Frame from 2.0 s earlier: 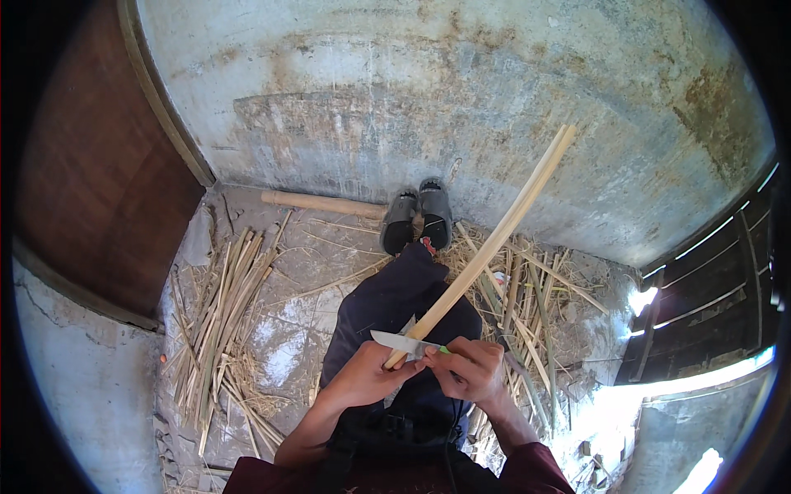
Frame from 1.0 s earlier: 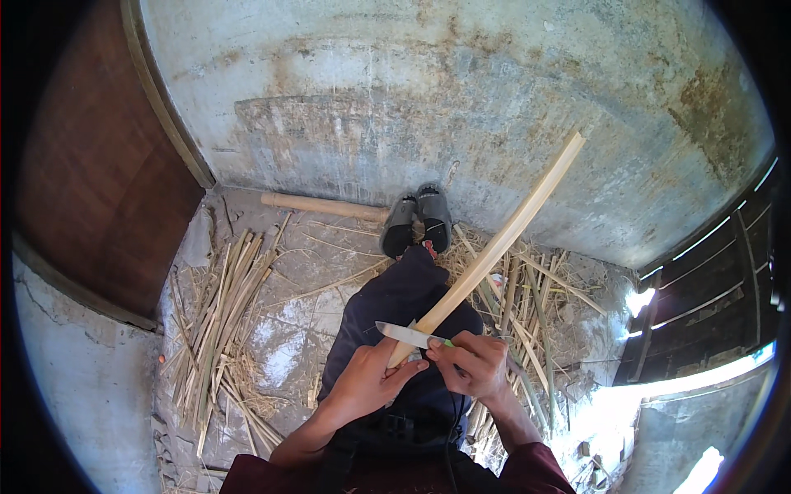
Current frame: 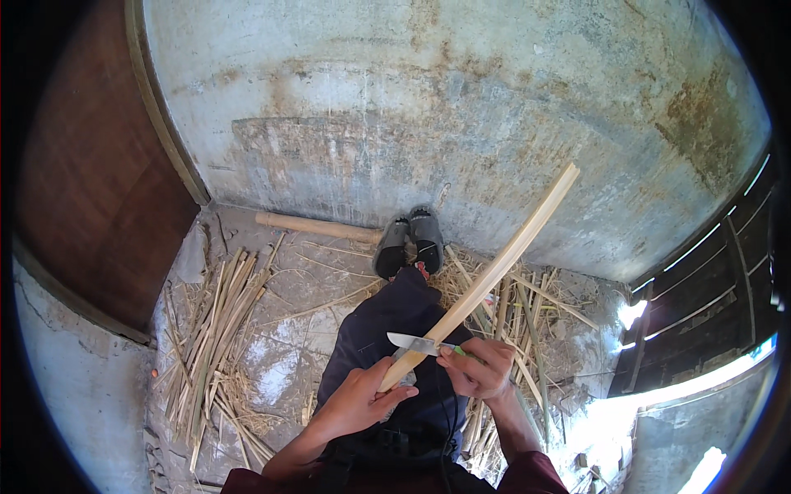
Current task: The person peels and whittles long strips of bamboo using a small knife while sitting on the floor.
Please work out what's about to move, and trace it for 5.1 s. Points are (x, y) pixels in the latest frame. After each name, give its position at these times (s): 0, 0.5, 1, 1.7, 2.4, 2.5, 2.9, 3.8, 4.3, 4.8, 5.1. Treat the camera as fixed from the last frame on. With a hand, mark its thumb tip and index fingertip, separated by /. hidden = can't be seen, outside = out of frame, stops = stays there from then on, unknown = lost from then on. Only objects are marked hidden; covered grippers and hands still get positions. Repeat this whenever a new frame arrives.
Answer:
long pale bamboo strip: (487, 282) (445, 322) (439, 283) (452, 291) (437, 287) (442, 285) (447, 282) (453, 288) (456, 291) (448, 305) (448, 301)
small knife with green handle: (434, 348) (579, 256) (444, 323) (446, 317) (456, 287) (462, 288) (465, 284) (467, 282) (471, 284) (514, 254) (508, 260)
left hand: (417, 392)/(398, 382) (381, 412)/(359, 402) (371, 374)/(367, 385) (385, 381)/(379, 380) (373, 375)/(371, 376) (375, 377)/(371, 378) (380, 369)/(372, 374) (388, 379)/(373, 379) (391, 381)/(378, 378) (375, 389)/(362, 388) (379, 387)/(364, 386)
right hand: (443, 356)/(447, 349) (570, 265)/(569, 275) (450, 330)/(458, 326) (449, 327)/(454, 323) (461, 300)/(466, 297) (465, 300)/(470, 297) (458, 300)/(469, 285) (477, 285)/(477, 281) (482, 284)/(487, 280) (515, 259)/(516, 256) (492, 271)/(490, 277)

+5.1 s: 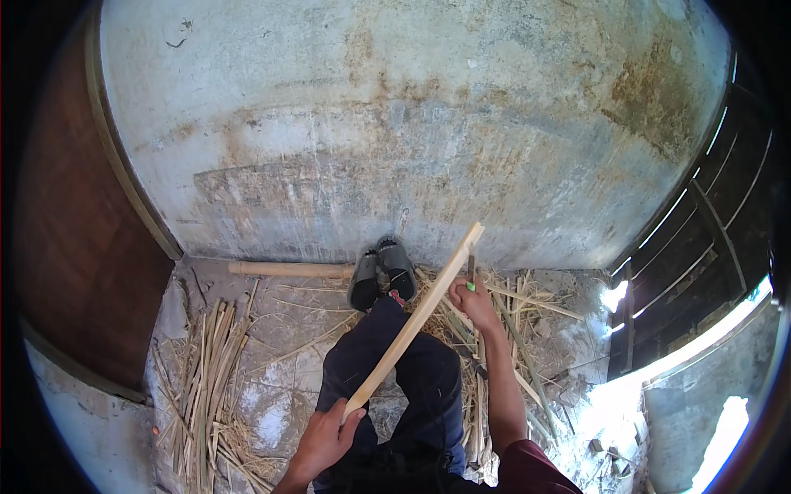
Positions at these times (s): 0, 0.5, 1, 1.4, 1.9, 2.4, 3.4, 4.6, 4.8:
long pale bamboo strip: (415, 324) (424, 332) (336, 333) (318, 319) (350, 323) (335, 323) (440, 311) (433, 320) (431, 325)
small knife with green handle: (471, 274) (473, 269) (520, 314) (483, 371) (482, 362) (466, 373) (391, 383) (386, 392) (384, 391)
left hand: (364, 414)/(350, 415) (368, 418)/(355, 419) (308, 413)/(301, 418) (299, 403)/(294, 411) (315, 406)/(309, 412) (312, 405)/(306, 412) (371, 407)/(377, 402) (372, 401)/(379, 402) (371, 397)/(377, 401)
right hand: (457, 287)/(456, 294) (475, 267)/(478, 268) (515, 318)/(516, 322) (490, 371)/(496, 363) (488, 369)/(488, 363) (470, 381)/(470, 372) (401, 398)/(409, 388) (393, 408)/(404, 403) (391, 408)/(403, 404)

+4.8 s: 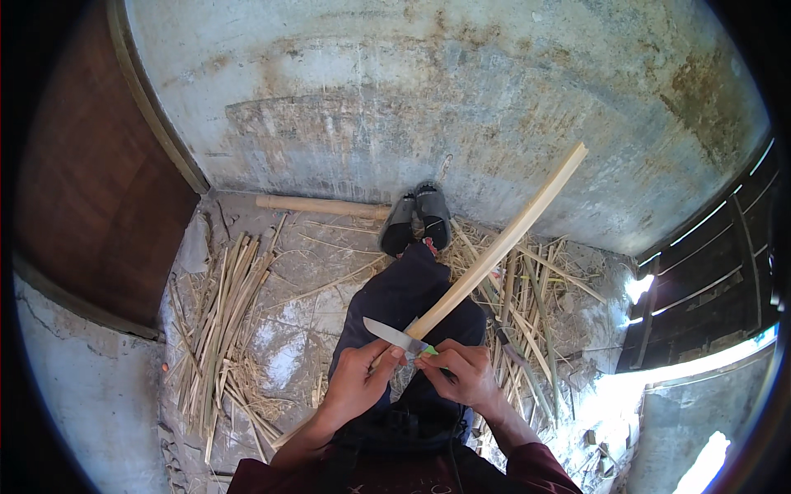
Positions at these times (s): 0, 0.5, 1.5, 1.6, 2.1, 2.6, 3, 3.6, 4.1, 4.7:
long pale bamboo strip: (472, 278) (465, 281) (465, 285) (466, 285) (462, 292) (460, 295) (459, 294) (457, 298) (447, 284) (456, 274)
small knife with green handle: (413, 345) (416, 346) (414, 345) (415, 345) (417, 345) (414, 340) (415, 343) (412, 340) (423, 332) (413, 344)
left hand: (398, 350)/(402, 354) (402, 349)/(405, 355) (400, 350)/(403, 352) (400, 349)/(403, 351) (404, 350)/(409, 346) (402, 345)/(400, 351) (403, 348)/(400, 362) (397, 345)/(399, 350) (389, 348)/(390, 361) (394, 344)/(389, 366)
right hand: (417, 363)/(430, 361) (419, 364)/(435, 361) (422, 366)/(430, 363) (423, 365)/(430, 363) (422, 364)/(433, 362) (421, 359)/(433, 362) (421, 362)/(432, 360) (424, 359)/(423, 359) (433, 348)/(444, 351) (417, 362)/(429, 359)

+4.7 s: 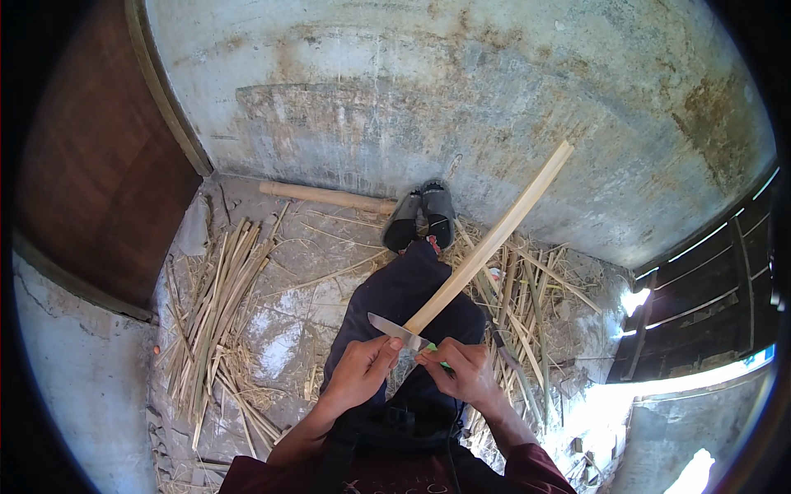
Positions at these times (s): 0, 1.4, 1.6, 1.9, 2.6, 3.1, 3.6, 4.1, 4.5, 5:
long pale bamboo strip: (463, 274) (496, 274) (498, 274) (499, 278) (494, 280) (496, 279) (489, 272) (477, 274) (460, 292) (418, 257)
small knife with green handle: (417, 342) (436, 333) (436, 336) (434, 335) (435, 339) (431, 342) (444, 322) (472, 296) (536, 244) (581, 313)
left hand: (398, 342)/(391, 363) (420, 348)/(425, 343) (419, 346)/(425, 343) (415, 345)/(423, 347) (419, 352)/(415, 344) (422, 360)/(413, 348) (408, 358)/(404, 347) (396, 370)/(393, 357) (376, 387)/(372, 376) (347, 357)/(351, 354)
right hand: (420, 361)/(432, 358) (435, 349)/(452, 338) (432, 351)/(449, 341) (434, 351)/(449, 344) (434, 355)/(445, 349) (440, 349)/(449, 349) (449, 334)/(461, 336) (468, 310)/(478, 312) (537, 254)/(542, 266) (549, 313)/(551, 317)

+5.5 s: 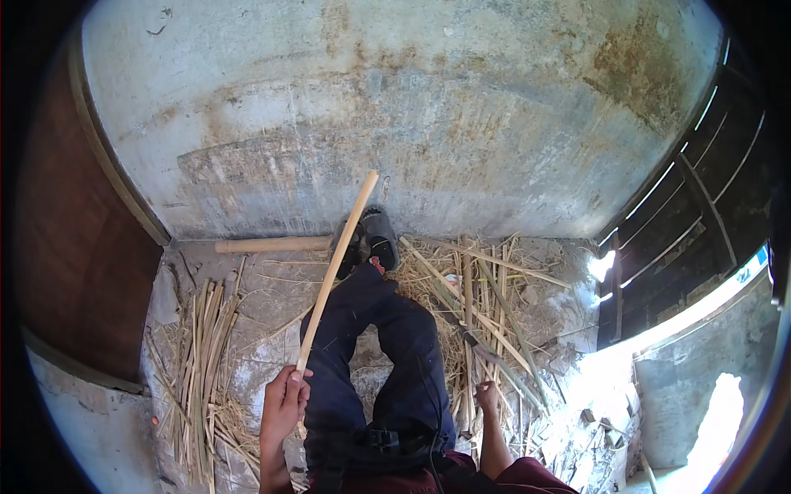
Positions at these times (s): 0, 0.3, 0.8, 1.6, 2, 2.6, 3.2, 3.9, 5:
long pale bamboo strip: (330, 277) (324, 280) (319, 282) (378, 277) (420, 271) (430, 260) (428, 255) (406, 289) (428, 274)
small knife with green handle: (492, 377) hidden hidden (497, 363) (507, 319) (400, 339) (391, 336) (482, 262) (407, 320)
left hand: (298, 373)/(310, 377) (295, 380)/(311, 384) (287, 390)/(304, 392) (330, 389)/(341, 392) (356, 376)/(366, 386) (367, 372)/(373, 380) (368, 368)/(368, 372) (356, 381)/(356, 388) (372, 373)/(368, 375)
right hand: (476, 384)/(484, 383) (474, 367)/(478, 366) (482, 350)/(483, 351) (505, 352)/(505, 353) (512, 314)/(511, 315) (408, 353)/(416, 343) (398, 351)/(408, 349) (479, 274)/(483, 276) (418, 336)/(418, 332)

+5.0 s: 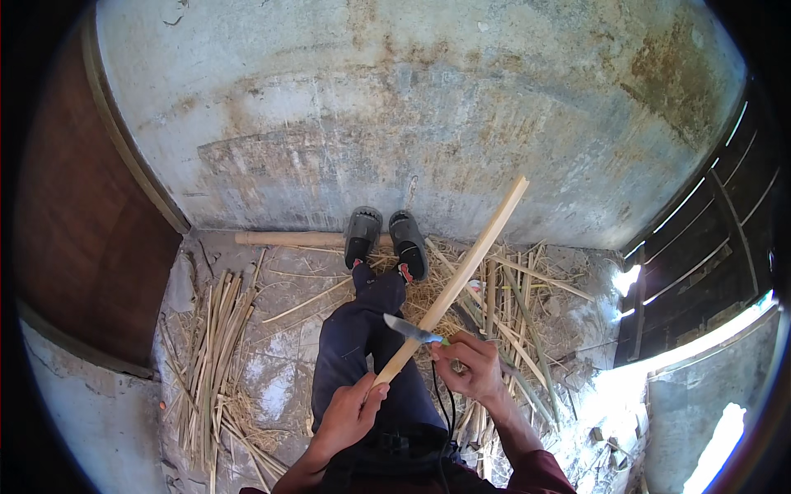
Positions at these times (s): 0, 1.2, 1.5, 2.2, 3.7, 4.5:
long pale bamboo strip: (454, 289) (410, 291) (429, 281) (443, 296) (443, 302) (440, 309)
small knife with green handle: (428, 337) (516, 305) (436, 332) (437, 333) (446, 316) (441, 320)
left hand: (386, 389)/(381, 390) (350, 385)/(352, 403) (365, 375)/(367, 394) (380, 394)/(378, 404) (380, 396)/(375, 400) (376, 400)/(373, 402)
right hand: (438, 355)/(439, 352) (507, 300)/(509, 299) (439, 343)/(443, 335) (437, 347)/(444, 341) (453, 330)/(456, 325) (454, 338)/(445, 329)

